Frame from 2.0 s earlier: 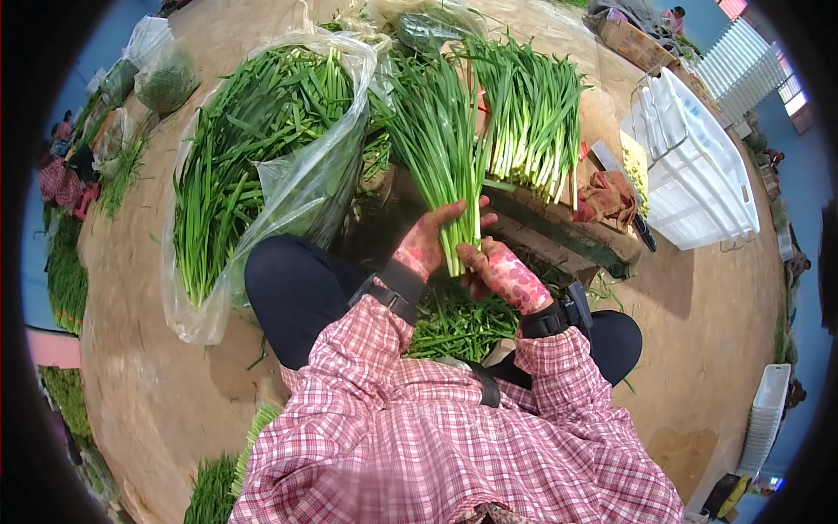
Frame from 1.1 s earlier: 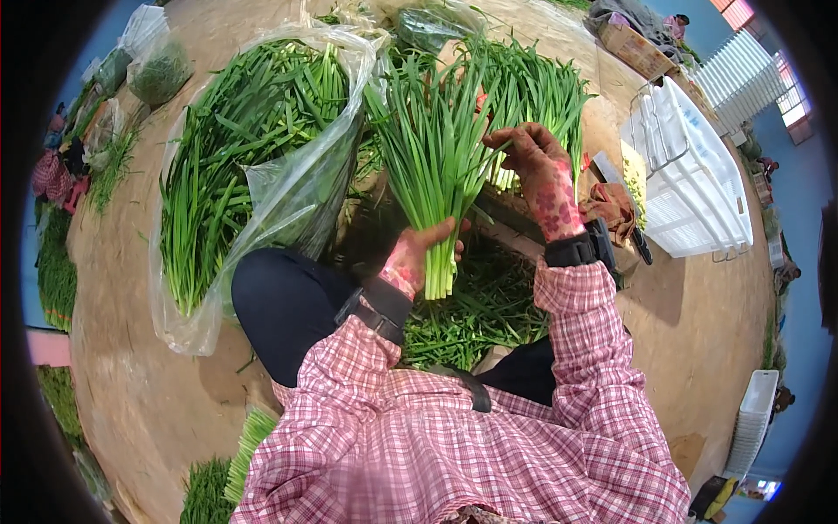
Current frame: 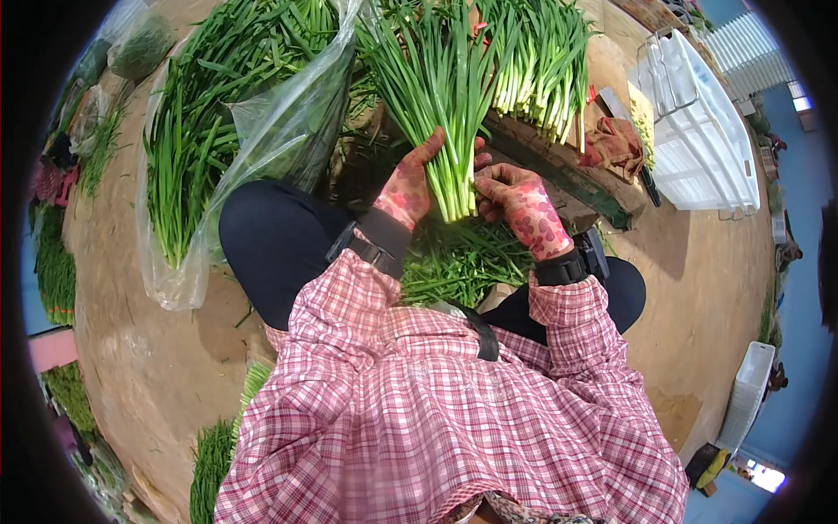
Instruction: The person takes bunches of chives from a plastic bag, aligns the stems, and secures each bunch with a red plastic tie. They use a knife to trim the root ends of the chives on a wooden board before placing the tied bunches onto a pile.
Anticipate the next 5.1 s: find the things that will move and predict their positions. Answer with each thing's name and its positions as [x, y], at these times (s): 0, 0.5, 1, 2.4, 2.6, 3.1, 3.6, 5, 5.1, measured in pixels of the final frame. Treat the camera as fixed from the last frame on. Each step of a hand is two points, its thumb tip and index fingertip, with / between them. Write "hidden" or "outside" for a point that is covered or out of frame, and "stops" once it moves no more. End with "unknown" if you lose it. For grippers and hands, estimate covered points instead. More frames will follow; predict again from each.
bunch of green chives: [439, 105] [438, 101] [448, 109] [568, 64] [562, 52] [540, 54] stops
red plastic tie: [479, 29] [479, 29] [479, 29] [479, 29] [479, 29] [479, 29] [585, 99] [554, 57] [553, 56]
left hand: [437, 128]/[472, 135] [454, 149]/[473, 139] [461, 148]/[484, 150] [553, 31]/[509, 11] [550, 18]/outside [561, 90]/[572, 65] [573, 71]/[572, 39] [545, 59]/[542, 57] [545, 58]/[542, 56]
right hand: [478, 179]/[476, 185] [498, 180]/[498, 184] [465, 189]/[459, 195] [550, 94]/[544, 102] [541, 90]/[535, 99] [522, 148]/[514, 159] [587, 104]/[588, 100] [568, 60]/[568, 59] [568, 56]/[567, 56]

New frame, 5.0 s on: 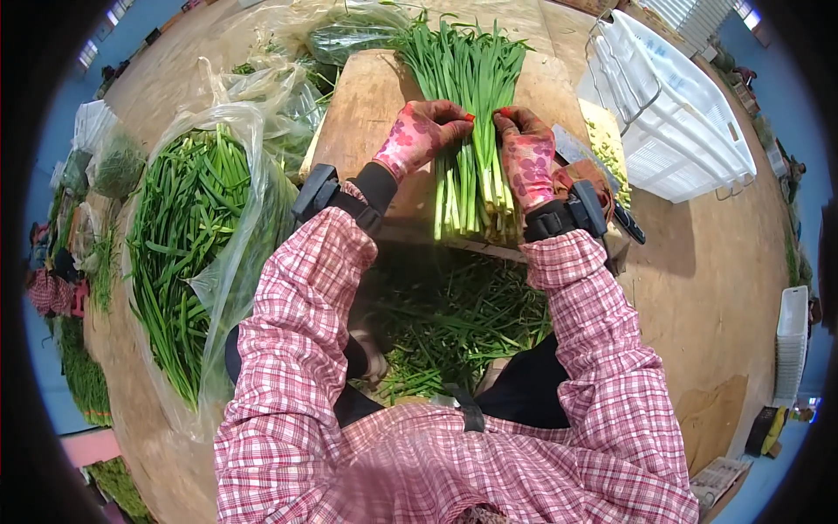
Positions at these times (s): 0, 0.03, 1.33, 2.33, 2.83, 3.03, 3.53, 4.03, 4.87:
bunch of green chives: [471, 121] [469, 121] [396, 126] [381, 113] [392, 112] [390, 113] [389, 118] [409, 126] [412, 123]
red plastic tie: [484, 115] [482, 115] [467, 112] [465, 120] [465, 117] [434, 146] [453, 122] [480, 92] [483, 90]
left hand: [469, 130]/[467, 126] [469, 130]/[466, 125] [465, 122]/[464, 112] [466, 119]/[462, 111] [467, 114]/[459, 112] [459, 118]/[452, 116] [458, 113]/[455, 111] [455, 115]/[451, 110] [454, 126]/[454, 117]
right hand: [497, 117]/[498, 115] [495, 114]/[496, 112] [480, 106]/[478, 103] [480, 131]/[478, 125] [473, 139]/[465, 133] [457, 140]/[448, 138] [465, 126]/[465, 121] [528, 167]/[531, 148] [567, 137]/[562, 119]

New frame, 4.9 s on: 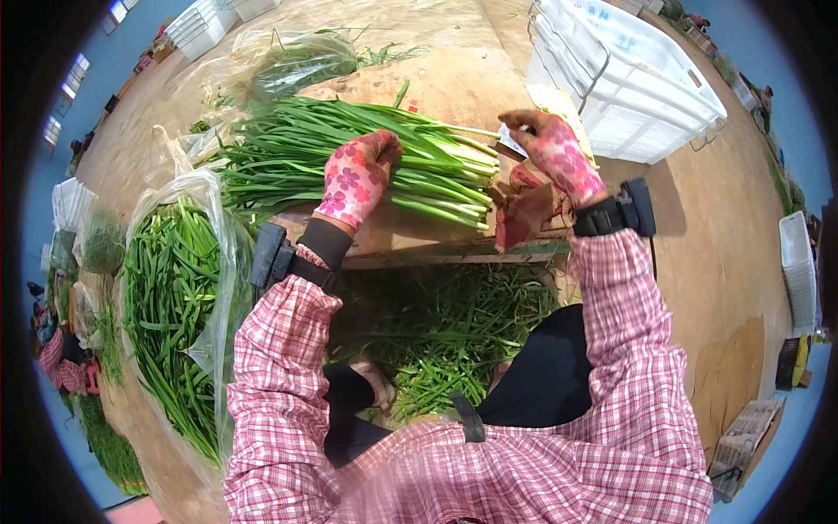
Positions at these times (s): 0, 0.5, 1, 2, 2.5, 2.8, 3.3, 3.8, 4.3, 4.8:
bunch of green chives: [356, 157] [348, 157] [348, 157] [339, 154] [346, 155] stops
red plastic tie: [412, 109] [402, 109] [421, 108] [411, 158] [429, 162] [415, 156] [414, 154] [418, 153] [412, 159] [415, 149]
left hand: [395, 151]/[393, 142] [400, 159]/[396, 148] [397, 159]/[393, 150] [409, 137]/[407, 138] [423, 149]/[422, 148] [412, 131]/[412, 130] [420, 164]/[422, 140] [418, 161]/[392, 115] [401, 172]/[386, 147] [411, 151]/[410, 158]
right hand: [511, 132]/[504, 115] [416, 95]/[429, 109] [424, 110]/[430, 112] [428, 168]/[419, 164] [431, 160]/[429, 151] [430, 166]/[424, 159] [427, 146]/[431, 146] [413, 140]/[420, 141] [418, 148]/[423, 149] [417, 146]/[423, 147]

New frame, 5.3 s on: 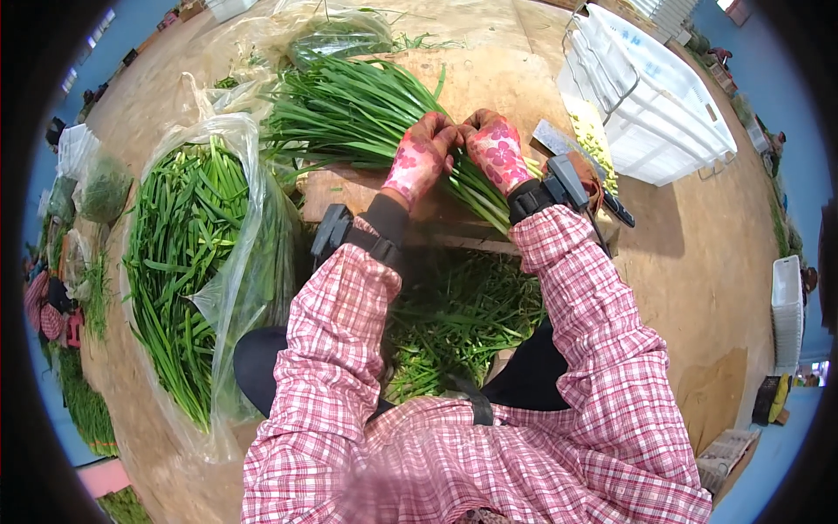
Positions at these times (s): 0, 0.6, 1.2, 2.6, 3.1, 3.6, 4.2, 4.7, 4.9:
bunch of green chives: [386, 128] [392, 135] [388, 131] [387, 129] [381, 125] [393, 127] [405, 129] [405, 130] [383, 130]
black-handled cleaver: [568, 152] [568, 152] [568, 152] [568, 152] [568, 152] [568, 152] [568, 152] [583, 168] [569, 156]
left hand: [455, 131]/[456, 136] [443, 151]/[443, 153] [436, 130]/[437, 125] [445, 166]/[442, 144] [450, 118]/[445, 114] [463, 133]/[453, 132] [460, 141]/[465, 139] [488, 188]/[522, 152] [468, 183]/[500, 132]
right hand: [459, 128]/[467, 131] [459, 133]/[469, 137] [446, 150]/[452, 145] [457, 132]/[456, 123] [471, 144]/[463, 135] [460, 121]/[468, 126] [521, 137]/[513, 128] [618, 214]/[611, 197] [595, 202]/[592, 179]

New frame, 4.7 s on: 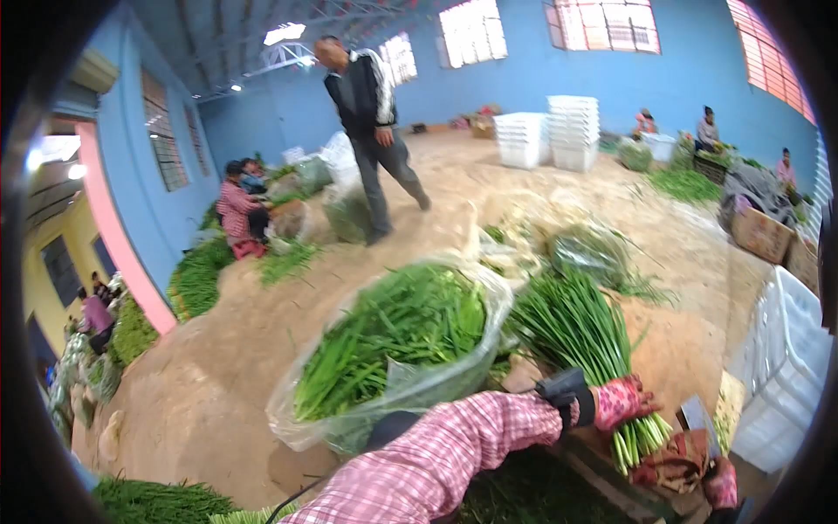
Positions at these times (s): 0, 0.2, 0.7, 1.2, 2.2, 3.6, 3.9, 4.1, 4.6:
bunch of green chives: [589, 354] [575, 347] [567, 332] [569, 337] [576, 343] [572, 354] [566, 355] [564, 356] [546, 341]
black-handled cleaver: [700, 426] [696, 414] [734, 420] [718, 429] [689, 413] [673, 395] [663, 397] [661, 385] [650, 373]
left hand: [622, 422]/[659, 401] [610, 413]/[652, 380] [621, 388]/[634, 363] [633, 375]/[635, 367] [622, 408]/[644, 368] [635, 400]/[641, 384] [633, 400]/[639, 385] [633, 405]/[639, 387] [628, 397]/[634, 380]
right hand: [710, 473]/[713, 457] [699, 460]/[707, 439] [725, 460]/[737, 442] [709, 468]/[709, 466] [672, 447]/[678, 437] [658, 426]/[661, 432] [654, 432]/[657, 429] [644, 428]/[645, 428] [650, 435]/[650, 440]

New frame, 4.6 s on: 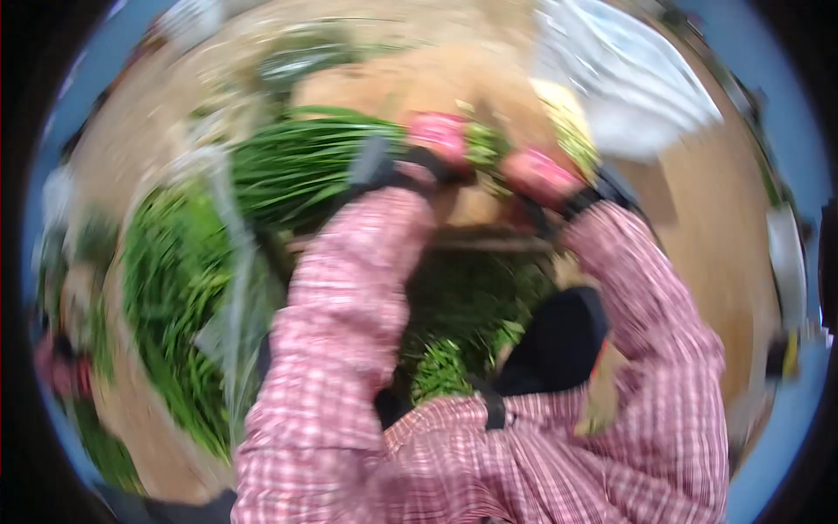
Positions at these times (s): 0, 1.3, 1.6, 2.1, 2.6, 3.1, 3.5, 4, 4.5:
bunch of green chives: [347, 155] [381, 142] [363, 147] [397, 159] [423, 215] [427, 203] [417, 204] [430, 200] [418, 208]
red plastic tie: hidden [436, 141] [431, 146] [448, 176] [467, 223] [479, 220] [477, 221] [487, 250] [480, 271]
black-handled cleaver: [495, 128] [540, 128] [561, 140] stops
left hand: [486, 164]/[481, 143] [450, 183]/[442, 103] [436, 182]/[430, 116] [377, 236]/[391, 216] [438, 220]/[474, 220] [459, 219]/[471, 222] [458, 227]/[468, 221] [460, 259]/[468, 247] [466, 268]/[470, 264]
right hand: [537, 195]/[539, 198] [528, 169]/[549, 134] [476, 186]/[470, 113] [507, 199]/[498, 194] [549, 277]/[552, 242] [513, 318]/[517, 289] [539, 340]/[544, 331] [421, 126]/[423, 109] [482, 185]/[474, 164]

